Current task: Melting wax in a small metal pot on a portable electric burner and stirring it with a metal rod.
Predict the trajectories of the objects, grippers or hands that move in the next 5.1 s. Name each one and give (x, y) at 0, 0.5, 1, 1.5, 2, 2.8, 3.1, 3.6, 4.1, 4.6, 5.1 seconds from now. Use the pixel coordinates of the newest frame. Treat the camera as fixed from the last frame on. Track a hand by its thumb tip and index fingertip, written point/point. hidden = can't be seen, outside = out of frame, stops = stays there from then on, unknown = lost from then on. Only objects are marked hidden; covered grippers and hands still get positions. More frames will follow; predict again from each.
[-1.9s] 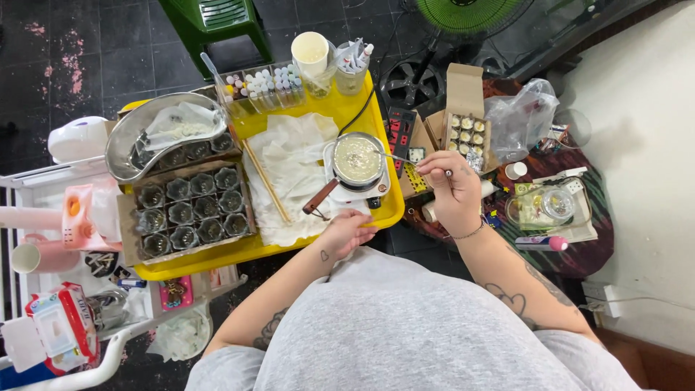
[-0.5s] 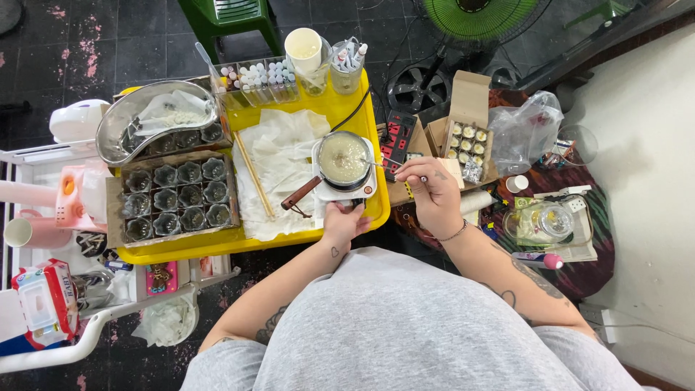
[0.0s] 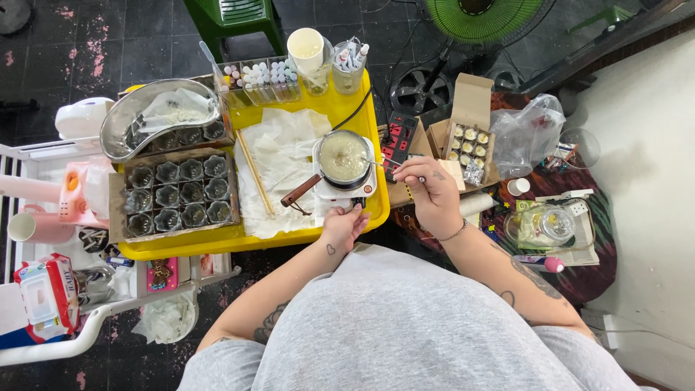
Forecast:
small metal pot with wooden handle: (344, 159) (344, 159) (344, 159) (344, 159) (344, 159) (372, 157) (365, 147) (358, 134) (347, 132) (340, 131) (335, 125)
thin metal stirring rod: (391, 166) (391, 170) (390, 169) (389, 170) (389, 165) (395, 163) (398, 166) (411, 178) (424, 177) (420, 183) (407, 175)
left hand: (360, 206)/(347, 209) (366, 205)/(350, 207) (362, 202)/(351, 208) (366, 202)/(347, 207) (359, 218)/(350, 213) (321, 185)/(326, 190) (335, 195)/(337, 208) (339, 200)/(338, 210) (340, 201)/(335, 209) stops
right hand: (405, 175)/(401, 177) (403, 177)/(401, 178) (403, 176)/(401, 177) (402, 179)/(399, 179) (402, 173)/(397, 172) (405, 163)/(401, 164) (409, 172)/(405, 173) (454, 190)/(443, 187) (476, 194)/(467, 189) (473, 196)/(465, 193) (444, 193)/(442, 189)

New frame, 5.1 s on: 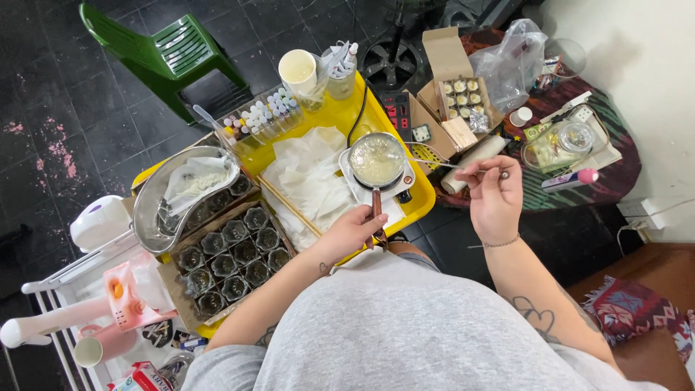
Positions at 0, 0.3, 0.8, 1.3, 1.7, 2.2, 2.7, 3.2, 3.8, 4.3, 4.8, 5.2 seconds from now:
small metal pot with wooden handle: (377, 162) (377, 164) (375, 162) (376, 162) (374, 162) (376, 162) (377, 159) (382, 158) (394, 164) (397, 166) (399, 168) (394, 162)
thin metal stirring rod: (445, 165) (445, 177) (457, 168) (454, 163) (445, 159) (424, 196) (420, 195) (424, 143) (425, 129) (439, 127) (416, 154) (382, 188)
right hand: (493, 169)/(488, 166) (493, 182)/(489, 179) (517, 158)/(511, 157) (512, 151)/(505, 152) (491, 163)/(481, 160) (449, 200)/(444, 198) (442, 204)/(438, 204) (443, 147)/(439, 150) (447, 101)/(442, 109) (474, 104)/(464, 112) (431, 146)/(424, 148) (382, 214)/(372, 214)

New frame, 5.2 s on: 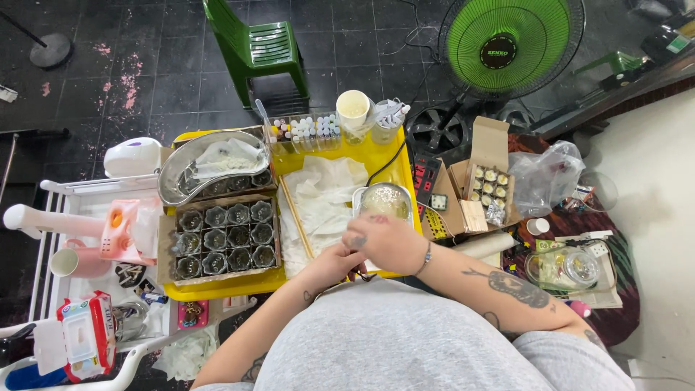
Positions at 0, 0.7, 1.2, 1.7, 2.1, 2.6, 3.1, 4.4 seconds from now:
small metal pot with wooden handle: (386, 204) (382, 210) (377, 219) (374, 198) (378, 208) stops
thin metal stirring rod: (369, 224) (413, 189) (342, 193) (376, 190) (402, 187) (398, 222) (396, 215) (390, 212)
right hand: (360, 247)/(351, 242) (438, 169)/(433, 171) (327, 187)/(321, 182) (359, 237)/(344, 238) (412, 177)/(407, 182) (413, 222)/(406, 224) (407, 217)/(403, 217) (396, 217)/(391, 216)

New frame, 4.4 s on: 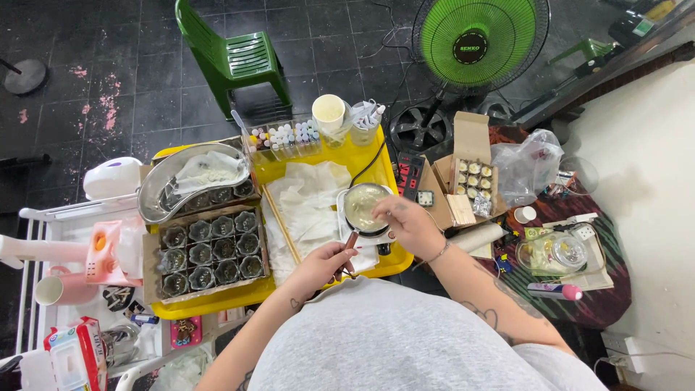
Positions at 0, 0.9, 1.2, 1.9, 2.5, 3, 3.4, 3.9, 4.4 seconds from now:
thin metal stirring rod: (376, 212) (393, 205) (378, 213) (384, 204) (378, 200) (370, 214) (376, 220) (383, 216) (385, 216)
right hand: (382, 217)/(378, 216) (402, 201)/(399, 202) (382, 212)/(378, 211) (396, 203)/(390, 202) (388, 200)/(383, 201) (374, 215)/(371, 216) (381, 228)/(376, 229) (390, 223)/(386, 222) (395, 223)/(388, 222)

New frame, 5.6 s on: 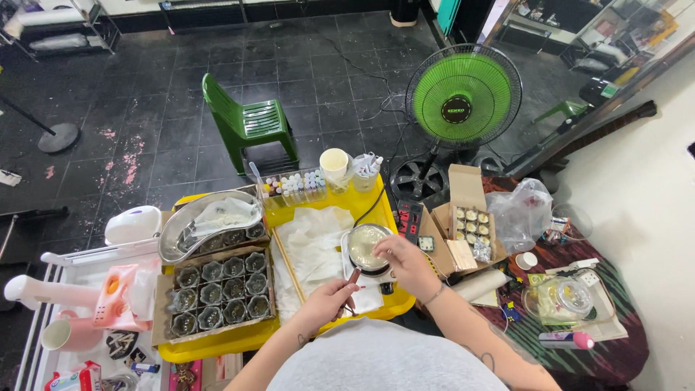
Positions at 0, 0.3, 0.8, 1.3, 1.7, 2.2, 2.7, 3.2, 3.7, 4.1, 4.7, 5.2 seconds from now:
thin metal stirring rod: (378, 251) (397, 246) (384, 243) (379, 246) (390, 249) (392, 244) (383, 248) (376, 250) (379, 255) (391, 255) (390, 254) (385, 227)
right hand: (382, 256)/(378, 255) (407, 247)/(402, 246) (391, 244)/(387, 242) (389, 250)/(382, 248) (402, 251)/(397, 251) (401, 245)/(397, 245) (389, 254)/(384, 252) (381, 256)/(375, 254) (384, 263)/(378, 263) (401, 258)/(396, 257) (399, 255)/(395, 254) (394, 223)/(389, 220)

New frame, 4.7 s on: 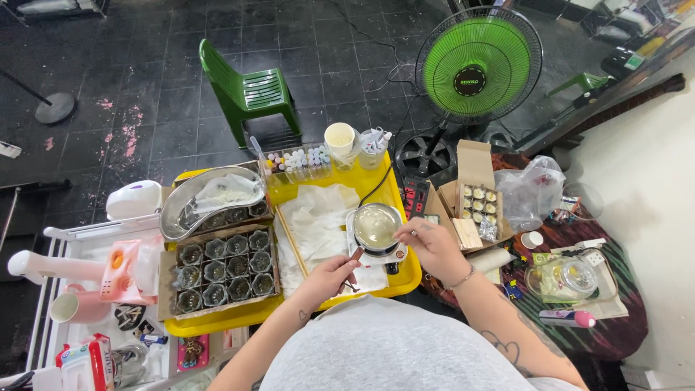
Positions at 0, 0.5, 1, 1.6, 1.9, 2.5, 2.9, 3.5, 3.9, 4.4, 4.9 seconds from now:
thin metal stirring rod: (394, 235) (389, 207) (380, 218) (408, 204) (408, 216) (389, 224) (403, 209) (403, 217) (403, 215) (402, 208) (382, 222)
right hand: (404, 236)/(399, 234) (398, 202)/(393, 200) (386, 216)/(382, 217) (422, 179)/(416, 181) (423, 206)/(416, 207) (398, 223)/(392, 224) (414, 200)/(409, 202) (418, 208)/(413, 210) (423, 202)/(416, 206) (422, 203)/(416, 204) (392, 223)/(386, 224)

